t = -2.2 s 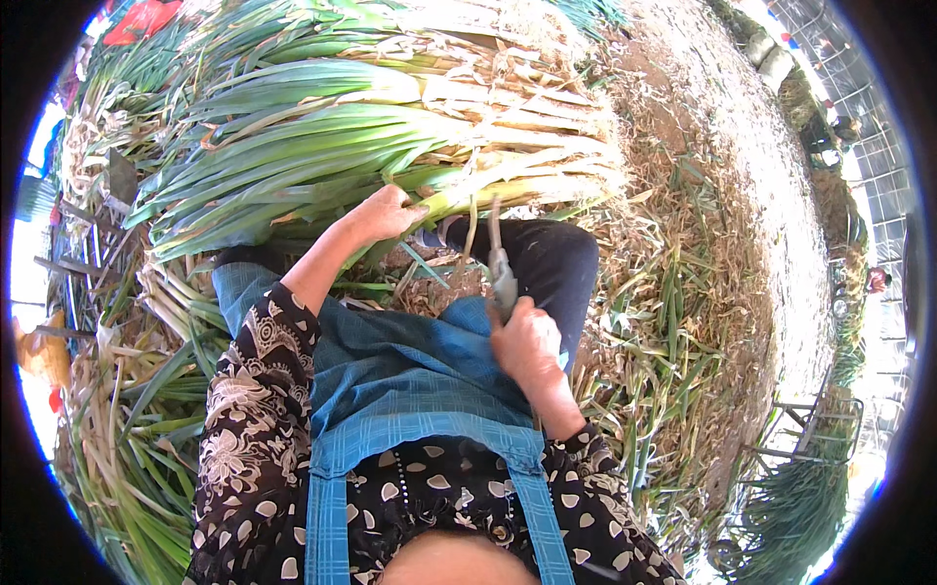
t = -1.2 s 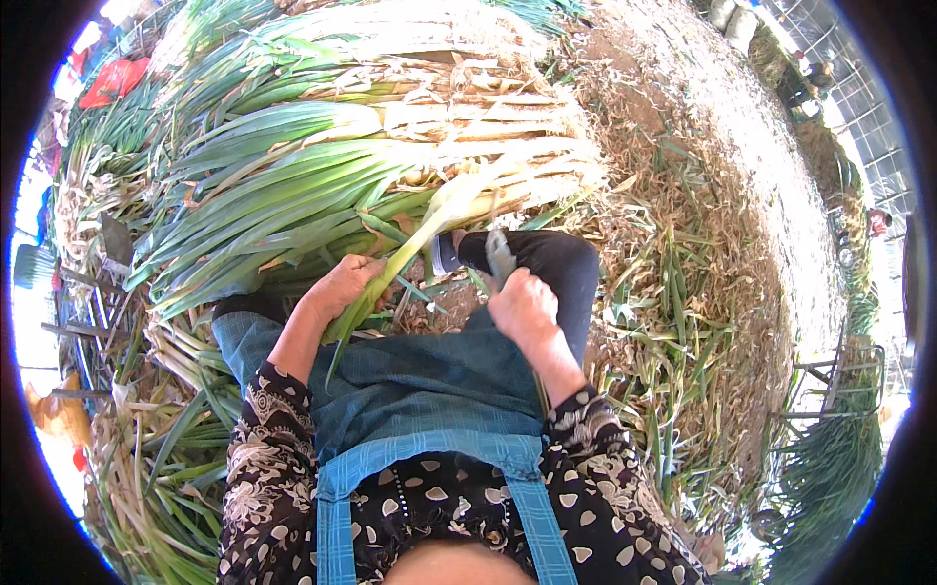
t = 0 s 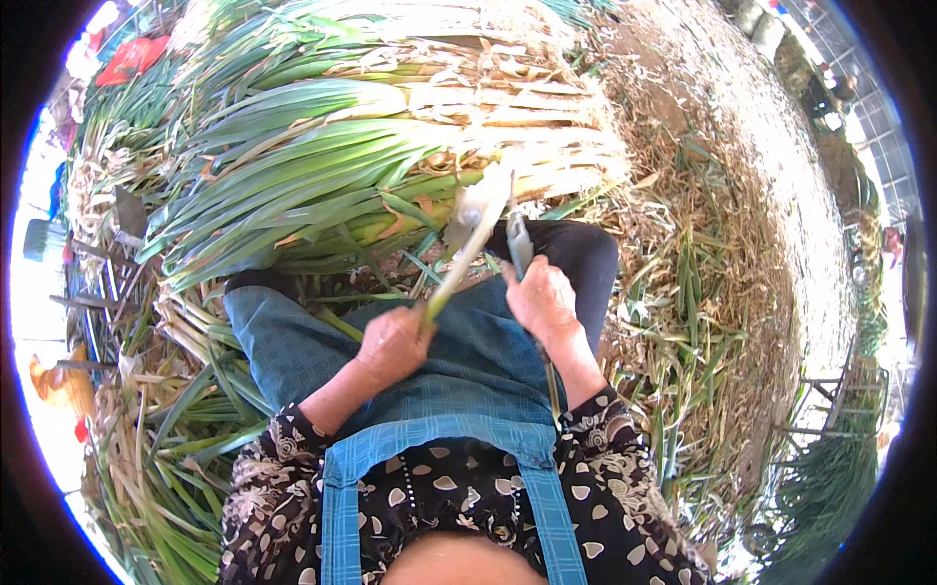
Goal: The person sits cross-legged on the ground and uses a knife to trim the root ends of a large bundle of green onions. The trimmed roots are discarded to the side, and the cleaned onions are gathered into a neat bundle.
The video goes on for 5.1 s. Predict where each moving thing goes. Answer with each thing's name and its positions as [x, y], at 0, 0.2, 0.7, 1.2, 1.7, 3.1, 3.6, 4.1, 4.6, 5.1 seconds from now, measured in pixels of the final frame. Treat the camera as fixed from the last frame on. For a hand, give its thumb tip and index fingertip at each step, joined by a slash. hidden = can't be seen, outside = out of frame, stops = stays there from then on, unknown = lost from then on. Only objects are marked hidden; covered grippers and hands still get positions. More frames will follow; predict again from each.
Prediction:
grey-handled trimming tool: [518, 243] [464, 238] [464, 230] [465, 261] [503, 256] [533, 233] [513, 267] [514, 269] [463, 296] [515, 278]
long green onion: hidden hidden [418, 135] [401, 165] [434, 203] [411, 286] [461, 303] stops
thick green onion: hidden hidden hidden hidden hidden hidden [454, 212] [430, 220] [422, 210] [419, 212]
left hand: [433, 332]/[423, 313] [424, 267]/[408, 250] [409, 165]/[403, 118] [421, 168]/[414, 160] [428, 222]/[427, 188] [392, 331]/[393, 318] [440, 204]/[439, 183] [402, 241]/[403, 206] [415, 230]/[404, 198] [405, 233]/[395, 203]
right hand: [503, 269]/[531, 276] [460, 277]/[492, 272] [456, 260]/[488, 261] [457, 293]/[491, 290] [494, 285]/[523, 287] [520, 248]/[542, 261] [501, 289]/[521, 295] [504, 293]/[529, 300] [470, 323]/[499, 322] [507, 303]/[531, 309]

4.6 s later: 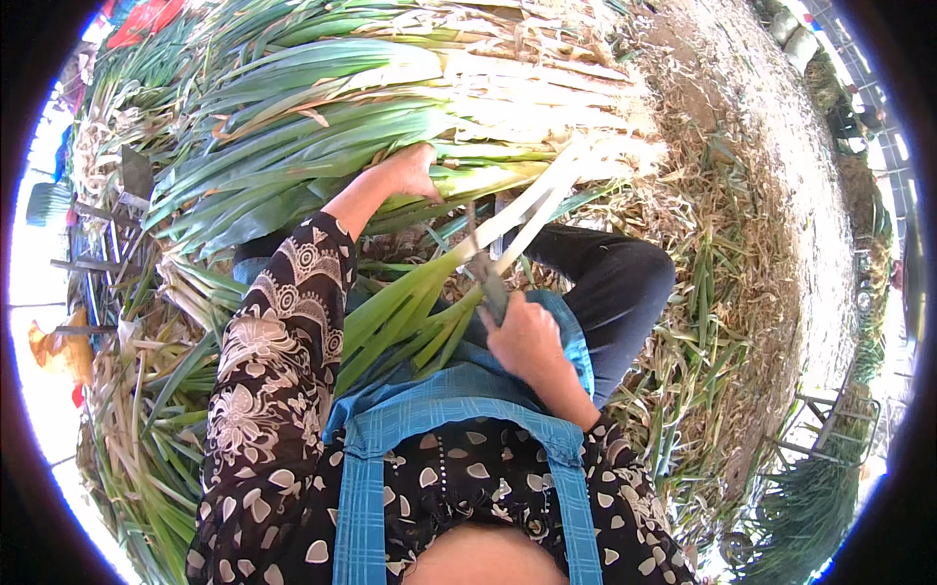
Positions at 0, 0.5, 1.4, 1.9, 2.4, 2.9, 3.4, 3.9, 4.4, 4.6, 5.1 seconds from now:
grey-handled trimming tool: [488, 278] [540, 263] [571, 240] [580, 236] [549, 233] [557, 231] [543, 252] [563, 231] [574, 218] [572, 216] [488, 239]
thick green onion: [449, 183] [450, 186] [451, 242] [469, 261] [461, 267] [488, 249] [488, 249] [488, 249] [488, 249] [488, 249] hidden
slender green onion: hidden hidden hidden hidden hidden [497, 183] [477, 181] [461, 188] [437, 197] [430, 203] [430, 272]
left hand: [439, 203]/[429, 169] [430, 206]/[422, 173] [427, 260]/[415, 250] [434, 284]/[415, 265] [457, 246]/[440, 231] [491, 205]/[488, 176] [469, 195]/[462, 174] [457, 201]/[439, 187] [426, 215]/[407, 196] [421, 223]/[402, 204] [445, 237]/[426, 210]
right hand: [493, 307]/[522, 308] [531, 288]/[553, 296] [551, 262]/[566, 273] [563, 253]/[572, 260] [542, 265]/[549, 267] [545, 253]/[557, 254] [539, 277]/[554, 277] [551, 257]/[562, 259] [562, 242]/[566, 244] [556, 245]/[562, 247] [485, 267]/[508, 268]

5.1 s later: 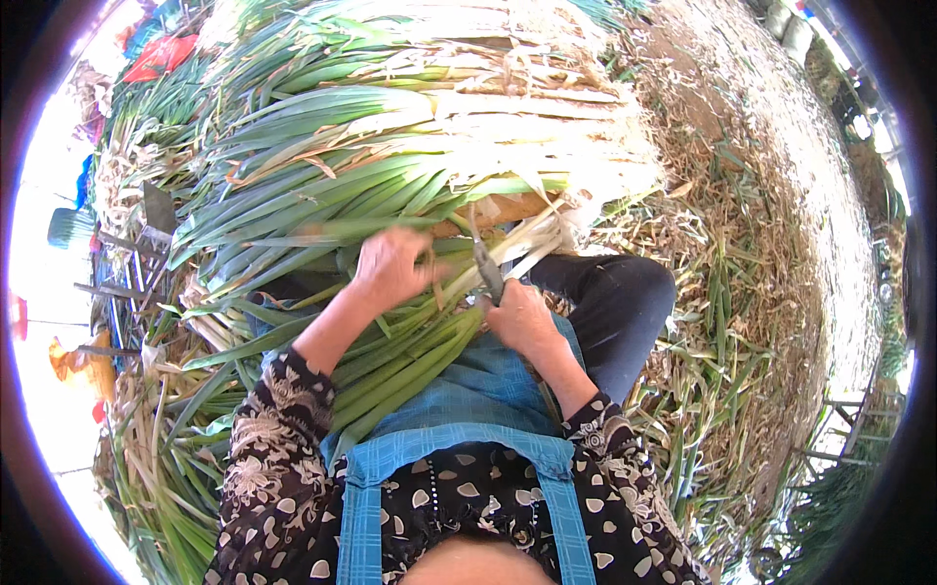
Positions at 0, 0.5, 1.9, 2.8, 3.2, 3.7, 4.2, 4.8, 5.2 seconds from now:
grey-handled trimming tool: [488, 271] [493, 259] [559, 233] [487, 264] [523, 279] [479, 244] [468, 278] [518, 247] [517, 264]
slender green onion: hidden [424, 195] [443, 244] [443, 259] [443, 259] [443, 259] hidden hidden hidden
thick green onion: hidden hidden hidden [406, 110] [412, 118] [410, 123] [441, 177] [443, 195] [426, 237]
left hand: [445, 270]/[426, 245] [417, 204]/[410, 187] [413, 247]/[398, 249] [410, 175]/[401, 181] [414, 140]/[405, 105] [407, 133]/[387, 116] [426, 202]/[415, 178] [452, 224]/[429, 179] [423, 270]/[418, 236]
right hand: [485, 298]/[508, 298] [487, 286]/[515, 285] [542, 262]/[548, 263] [477, 288]/[508, 288] [521, 321]/[526, 311] [480, 285]/[497, 271] [489, 314]/[503, 299] [519, 288]/[538, 276] [518, 304]/[535, 293]

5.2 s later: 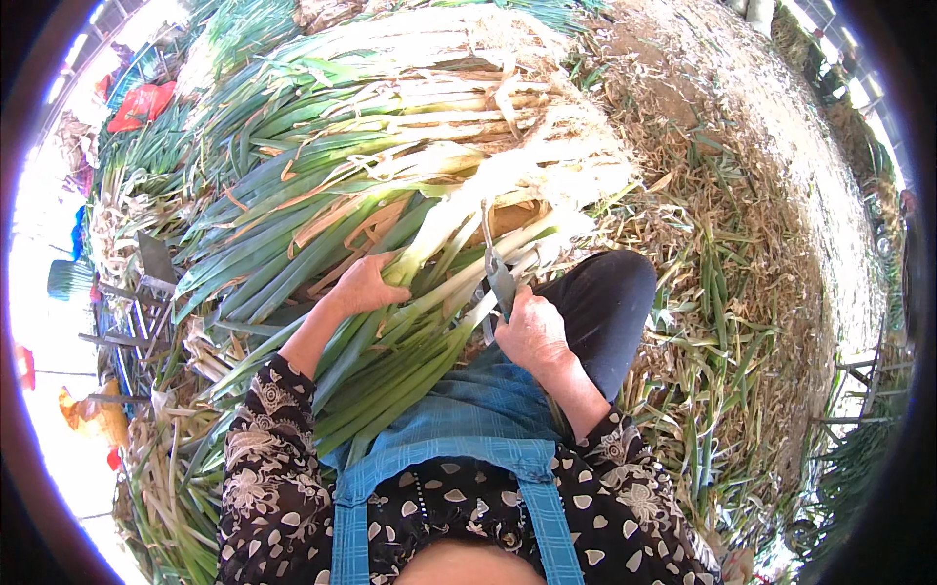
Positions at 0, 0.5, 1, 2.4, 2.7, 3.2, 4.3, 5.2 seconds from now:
grey-handled trimming tool: [499, 279] [525, 265] [548, 261] [446, 276] [442, 267] [450, 273] [508, 280] [509, 291]
thick green onion: [408, 263] [408, 305] [409, 331] [415, 316] hidden hidden hidden hidden
slender green onion: hidden hidden hidden [377, 204] [366, 204] [383, 205] [396, 280] [383, 326]
left hand: [409, 295]/[402, 263] [402, 337]/[396, 304] [392, 374]/[386, 331] [381, 219]/[370, 199] [366, 202]/[363, 198] [382, 214]/[373, 192] [382, 304]/[369, 289] [365, 353]/[352, 345]
right hand: [504, 317]/[520, 305] [532, 303]/[543, 295] [548, 296]/[559, 288] [455, 319]/[466, 302] [452, 311]/[462, 295] [460, 314]/[471, 295] [505, 318]/[521, 304] [510, 334]/[523, 323]

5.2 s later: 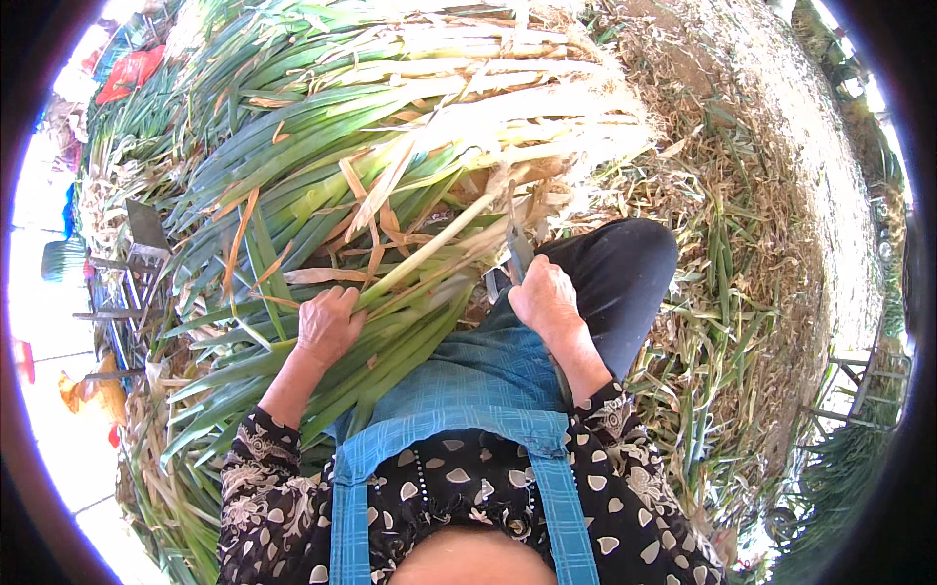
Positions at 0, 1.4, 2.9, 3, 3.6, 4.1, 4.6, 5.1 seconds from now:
grey-handled trimming tool: [518, 250] [503, 237] [481, 261] [417, 278] [434, 284] [438, 273] [459, 260] [526, 214]
slender green onion: [382, 285] [366, 250] [393, 268] stops
thick green onion: hidden hidden [344, 188] [347, 183] [379, 184] [385, 189] [367, 172] [365, 225]
left hand: [363, 315]/[349, 307] [348, 259]/[354, 280] [327, 202]/[312, 180] [332, 202]/[322, 177] [368, 209]/[354, 185] [376, 205]/[365, 183] [355, 193]/[337, 180] [354, 260]/[343, 238]
right hand: [518, 296]/[531, 284] [520, 259]/[530, 255] [481, 307]/[489, 288] [445, 304]/[454, 286] [451, 309]/[473, 295] [451, 312]/[467, 296] [453, 303]/[475, 287] [513, 258]/[537, 250]

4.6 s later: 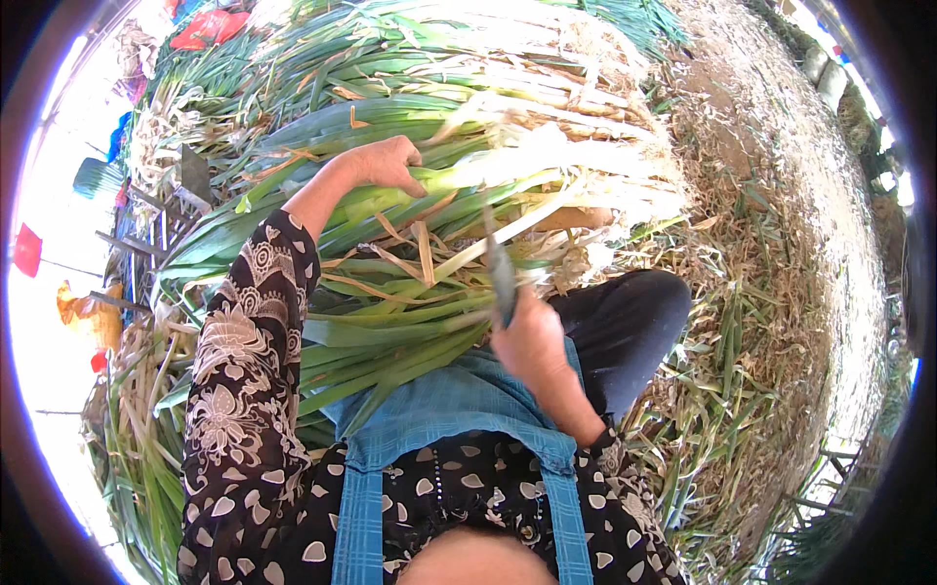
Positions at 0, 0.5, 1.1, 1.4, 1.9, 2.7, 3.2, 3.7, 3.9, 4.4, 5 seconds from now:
grey-handled trimming tool: [499, 276] [564, 252] [569, 252] [589, 242] [501, 284] [544, 285] [511, 287] [527, 294] [519, 268] [557, 254] [600, 252]
thick green onion: [432, 181] [416, 230] [398, 269] [435, 251] [453, 292] [453, 292] [453, 292] hidden hidden hidden hidden
long green onion: hidden hidden hidden hidden hidden [511, 205] [494, 220] [508, 195] [507, 191] [510, 200] [517, 221]
left hand: [419, 197]/[404, 181] [400, 257]/[393, 236] [369, 291]/[369, 271] [435, 265]/[431, 250] [459, 250]/[447, 241] [497, 224]/[502, 209] [473, 225]/[479, 214] [496, 211]/[489, 185] [496, 208]/[493, 184] [497, 219]/[491, 191] [502, 243]/[499, 220]
right hand: [485, 313]/[507, 304] [544, 289]/[566, 287] [564, 272]/[580, 279] [574, 264]/[584, 273] [496, 308]/[515, 303] [536, 309]/[547, 306] [517, 317]/[526, 309] [525, 331]/[539, 322] [520, 314]/[530, 304] [535, 295]/[556, 285] [586, 279]/[597, 278]

